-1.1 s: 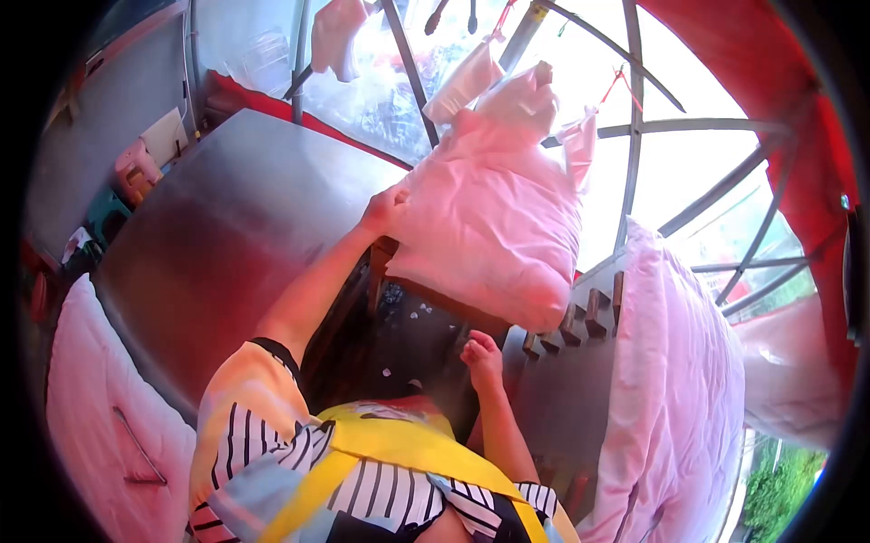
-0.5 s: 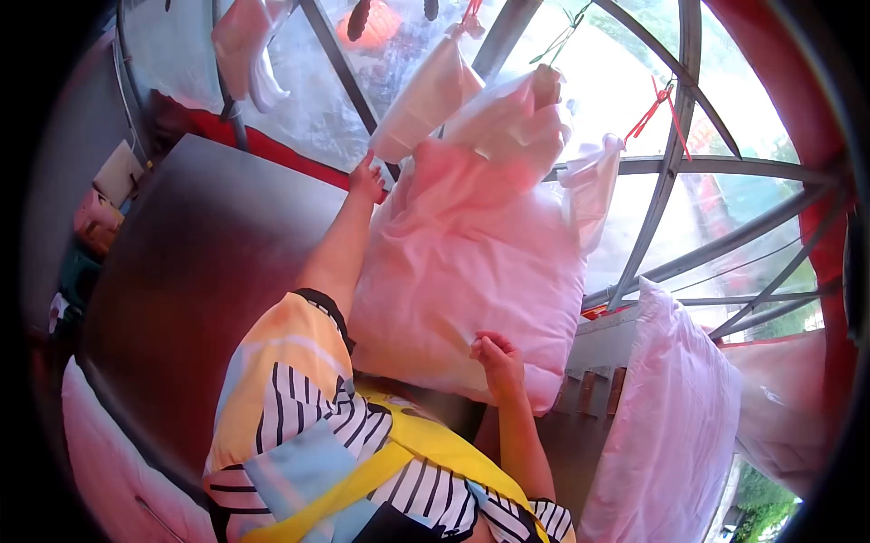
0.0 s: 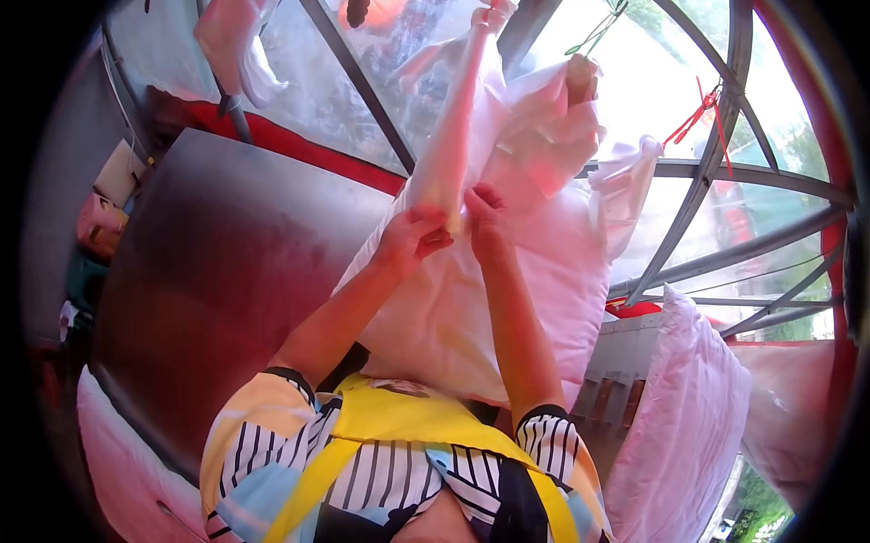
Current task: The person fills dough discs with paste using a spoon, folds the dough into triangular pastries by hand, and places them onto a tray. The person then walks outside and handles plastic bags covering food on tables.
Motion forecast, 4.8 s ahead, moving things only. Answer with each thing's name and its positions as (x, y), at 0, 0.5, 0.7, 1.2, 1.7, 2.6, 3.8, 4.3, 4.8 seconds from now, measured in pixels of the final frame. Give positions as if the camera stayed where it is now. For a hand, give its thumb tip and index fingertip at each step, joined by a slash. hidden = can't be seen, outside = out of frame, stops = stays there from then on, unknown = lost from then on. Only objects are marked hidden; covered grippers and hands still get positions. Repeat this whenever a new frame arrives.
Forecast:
translucent plastic bag: hidden hidden hidden hidden hidden (453, 177) (468, 151) (462, 217) (506, 271)
bundle of white plastic bags: (453, 122) (486, 121) (495, 125) (480, 122) (459, 112) (457, 107) (466, 94) (447, 90) (447, 90)
left hand: (432, 220)/(434, 215) (492, 217)/(492, 207) (492, 218)/(492, 210) (472, 222)/(468, 211) (443, 214)/(428, 209) (448, 205)/(435, 200) (449, 234)/(440, 229) (497, 270)/(499, 246) (551, 256)/(544, 261)
right hand: (477, 192)/(476, 184) (518, 209)/(514, 208) (515, 212)/(511, 212) (492, 216)/(486, 215) (466, 209)/(456, 201) (472, 210)/(466, 212) (507, 170)/(505, 174) (532, 227)/(532, 225) (607, 277)/(599, 281)

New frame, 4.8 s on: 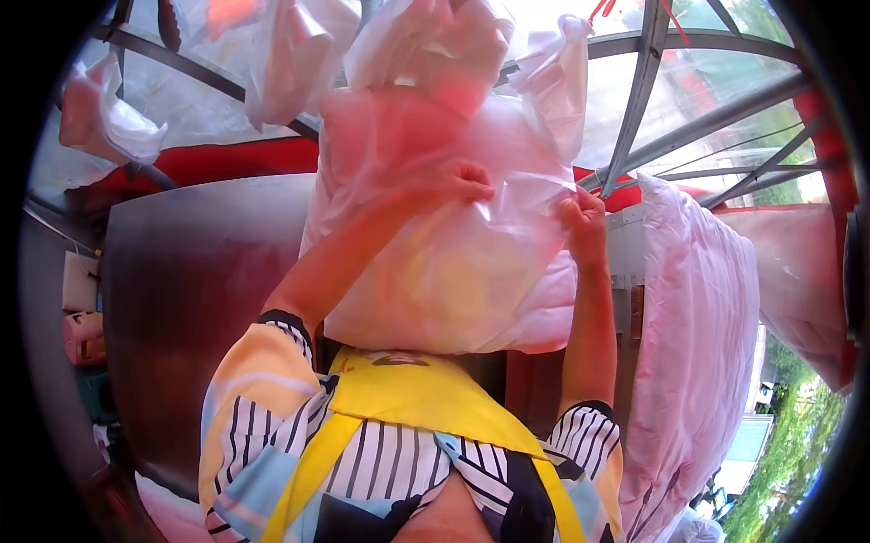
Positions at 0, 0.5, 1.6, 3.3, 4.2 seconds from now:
translucent plastic bag: (442, 224) (469, 209) (584, 422) (527, 435) (524, 451)
metal tongs: hidden hidden (649, 515) (649, 515) (700, 512)
left hand: (489, 189)/(484, 196) (407, 92)/(405, 97) (613, 423)/(605, 412) (470, 417)/(474, 415) (520, 441)/(524, 442)
right hand: (564, 195)/(556, 200) (601, 177)/(593, 179) (653, 424)/(658, 412) (550, 471)/(553, 458) (675, 520)/(692, 516)

